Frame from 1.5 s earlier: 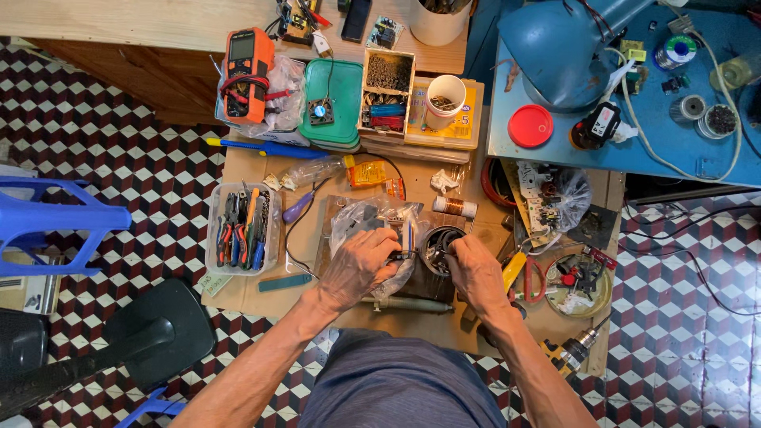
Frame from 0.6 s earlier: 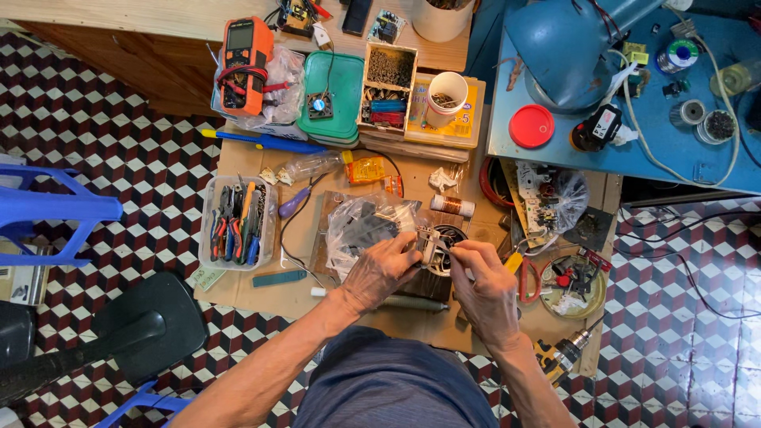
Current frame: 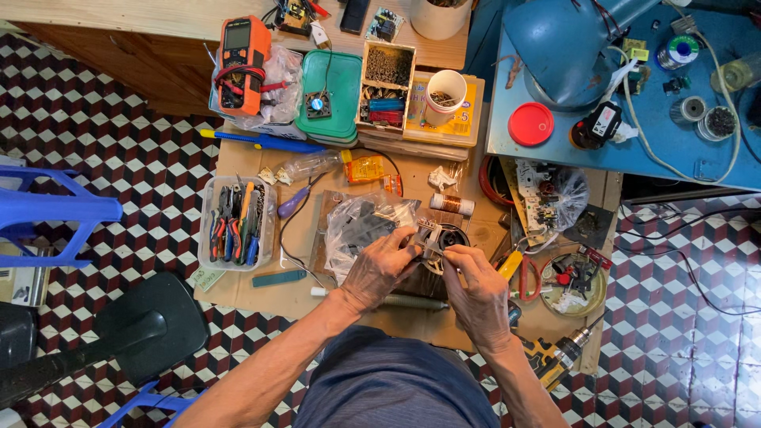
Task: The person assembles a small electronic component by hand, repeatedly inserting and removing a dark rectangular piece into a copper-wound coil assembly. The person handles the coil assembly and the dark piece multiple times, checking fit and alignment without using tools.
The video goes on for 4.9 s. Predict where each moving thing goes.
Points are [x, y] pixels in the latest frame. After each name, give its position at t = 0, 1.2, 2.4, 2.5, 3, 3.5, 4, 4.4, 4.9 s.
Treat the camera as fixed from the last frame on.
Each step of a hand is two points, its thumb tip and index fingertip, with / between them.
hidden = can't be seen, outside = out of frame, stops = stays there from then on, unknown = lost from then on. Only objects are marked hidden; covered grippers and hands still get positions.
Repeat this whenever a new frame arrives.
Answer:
copper-wound coil bobbin: [429, 243] [433, 249] [432, 249] [433, 249] [427, 250] [341, 273] [240, 301] [176, 298] [201, 262]
clear plastic box of pliers: [238, 224] [238, 224] [238, 224] [238, 224] [238, 224] [238, 224] [238, 224] [271, 210] [274, 302]
left hand: [412, 266]/[416, 249] [414, 271]/[418, 268] [414, 266]/[420, 265] [414, 267]/[421, 264] [416, 274]/[415, 273] [345, 298]/[344, 291] [252, 323]/[243, 317] [189, 320]/[178, 313] [204, 286]/[198, 272]
right hand: [445, 263]/[449, 254] [441, 263]/[446, 256] [443, 265]/[441, 255] [444, 267]/[443, 257] [435, 271]/[433, 260] [359, 288]/[349, 269] [302, 240]/[310, 236] [320, 216]/[315, 218] [344, 331]/[348, 301]

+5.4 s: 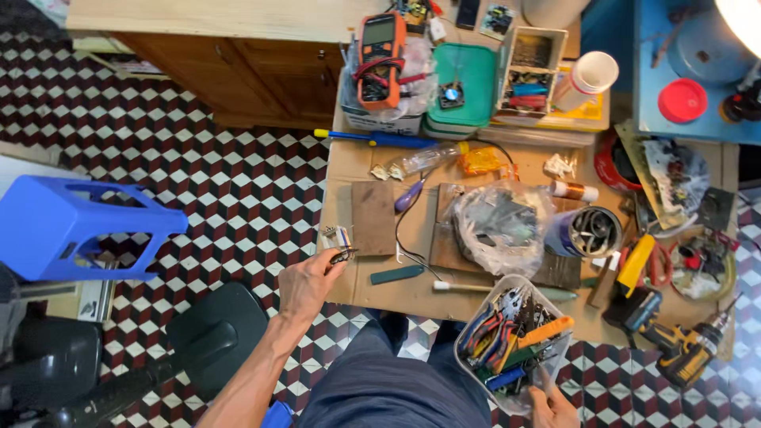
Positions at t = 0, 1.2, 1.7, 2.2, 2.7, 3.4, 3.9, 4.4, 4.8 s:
copper-wound coil bobbin: [338, 243] [255, 298] [295, 267] [318, 259] [345, 242] [615, 210] [654, 214] [641, 212] [649, 213]
clear plastic box of pliers: [514, 342] [360, 202] stops
brown wooden board: [373, 218] [373, 218] [416, 214] [405, 208] [430, 201] [649, 217] [672, 236] [620, 230] [620, 230]
left hand: [344, 265]/[337, 253] [276, 324]/[264, 317] [311, 295]/[302, 284] [331, 292]/[324, 280] [347, 270]/[341, 255] [574, 245]/[575, 230] [609, 244]/[610, 239] [600, 245]/[600, 240] [604, 249]/[612, 225]
right hand: [532, 383]/[539, 363] [398, 231]/[397, 244] [436, 255]/[454, 258] [385, 245]/[439, 240] [431, 242]/[435, 242] [616, 274]/[656, 214] [658, 241]/[667, 208] [625, 237]/[614, 229] [627, 237]/[611, 231]

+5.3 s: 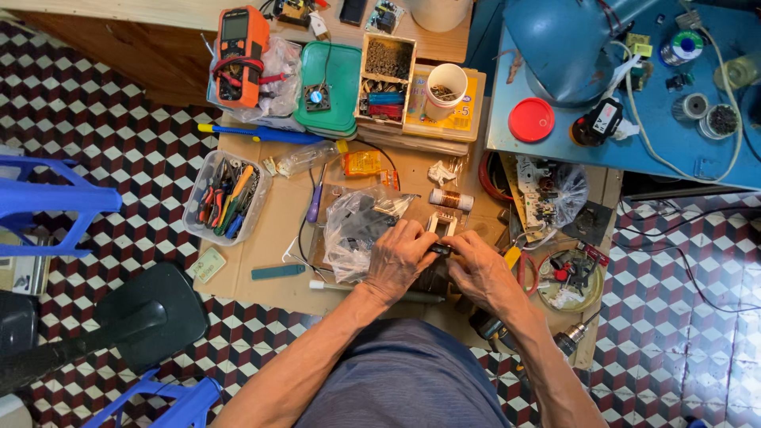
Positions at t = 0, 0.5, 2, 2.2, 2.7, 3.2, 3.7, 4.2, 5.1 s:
clear plastic bag of metal laminations: [363, 231] [363, 231] [372, 229] [380, 230] [365, 234] [360, 237] stops
left hand: [433, 256]/[432, 240] [430, 259]/[428, 246] [372, 225]/[387, 221] [354, 225]/[360, 223] [332, 270]/[327, 266] [325, 259]/[331, 241] [322, 249]/[325, 236] [346, 235]/[359, 241] [335, 226]/[353, 232]
right hand: [449, 264]/[443, 241] [443, 261]/[439, 242] [381, 274]/[386, 260] [392, 270]/[402, 263] [373, 263]/[382, 240] [360, 268]/[363, 258] [368, 268]/[372, 266] [379, 264]/[375, 261] [388, 271]/[379, 266]

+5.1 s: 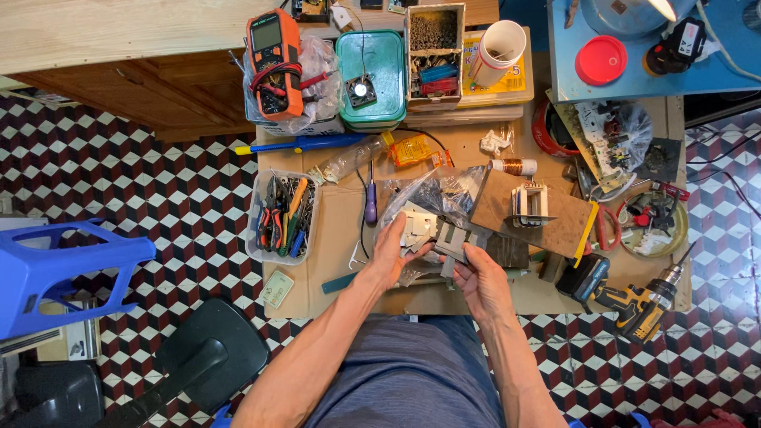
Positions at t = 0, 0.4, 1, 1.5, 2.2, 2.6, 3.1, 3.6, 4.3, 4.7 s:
thick stack of grey metal laminations: [416, 227] [405, 230] [412, 225] [463, 209] [458, 185] [381, 197] [394, 168] [331, 230] [337, 218] [337, 218]
small bunch of grey E-shaped laminations: [451, 243] [446, 238] [471, 235] [579, 204] [583, 207] [585, 207] [554, 246] [456, 257] [427, 225] [518, 228]
left hand: [401, 214]/[418, 216] [392, 223]/[402, 218] [400, 216]/[415, 215] [450, 201]/[464, 197] [460, 182]/[453, 176] [375, 202]/[369, 191] [384, 165]/[372, 164] [322, 226]/[321, 224] [405, 218]/[412, 219] [431, 212]/[437, 218]
right hand: [471, 246]/[458, 244] [465, 240]/[451, 237] [498, 248]/[483, 243] [594, 211]/[579, 205] [599, 208]/[590, 208] [609, 203]/[596, 204] [579, 243]/[564, 250] [474, 255]/[464, 260] [452, 231]/[445, 229] [525, 233]/[515, 225]

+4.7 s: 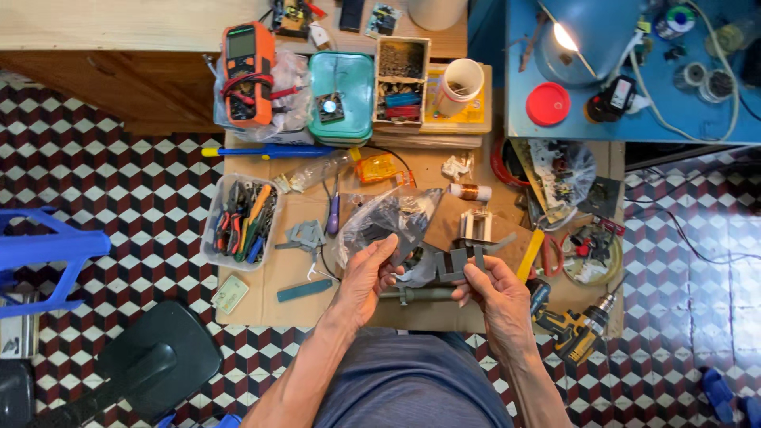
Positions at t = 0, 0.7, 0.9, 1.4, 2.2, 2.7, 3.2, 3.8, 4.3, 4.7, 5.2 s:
copper-wound coil bobbin: [476, 229] [476, 229] [476, 229] [476, 229] [469, 227] [502, 223] [510, 236] [505, 243] [482, 241] [476, 243] [468, 244]
small bunch of grey E-shaped laminations: [464, 263] [530, 238] [545, 231] stops
dark E-shaped metal lamination: [398, 247] [455, 254] [465, 253] [482, 250] [498, 244] [510, 240] [521, 259] [511, 266] [483, 239] [476, 241] [467, 243]
dark E-shaped metal lamination: hidden hidden hidden [522, 265] [527, 263] [531, 252] [539, 248] [545, 248] [520, 251] [504, 253] [497, 254]
left hand: [389, 240]/[396, 246] [449, 270]/[443, 255] [456, 270]/[449, 256] [480, 273]/[473, 240] [464, 253]/[467, 242] [488, 254]/[505, 234] [497, 277]/[517, 255] [492, 277]/[501, 255] [485, 254]/[478, 249] [479, 254]/[472, 254] [471, 254]/[467, 254]
right hand: [471, 267]/[465, 259] [515, 264]/[519, 244] [514, 266]/[518, 249] [532, 268]/[521, 265] [542, 268]/[533, 266] [548, 258]/[540, 253] [557, 260]/[548, 253] [563, 265]/[557, 251] [539, 254]/[535, 235] [522, 251]/[514, 232] [513, 250]/[507, 231]

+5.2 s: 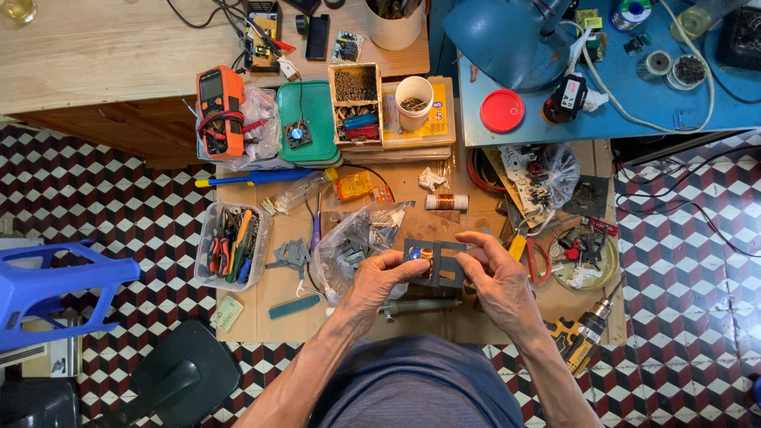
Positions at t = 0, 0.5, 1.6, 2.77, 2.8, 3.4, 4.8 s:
copper-wound coil bobbin: [420, 257] [417, 256] [423, 254] [427, 252] [426, 252] [421, 251] [428, 236]
small bunch of grey E-shaped laminations: [483, 239] [483, 239] [483, 239] [483, 239] [483, 239] [483, 239] [468, 258]
dark E-shaped metal lamination: [449, 265] [445, 274] [447, 270] [441, 256] [440, 256] [431, 256] hidden
left hand: [421, 266]/[423, 267] [420, 280]/[419, 267] [425, 286]/[422, 267] [429, 266]/[422, 254] [429, 266]/[422, 255] [426, 267]/[417, 256] [425, 261]/[423, 247]
right hand: [462, 260]/[460, 241] [462, 276]/[461, 257] [465, 273]/[463, 262] [450, 251]/[445, 237] [449, 251]/[444, 236] [442, 272]/[446, 235] [485, 259]/[485, 250]

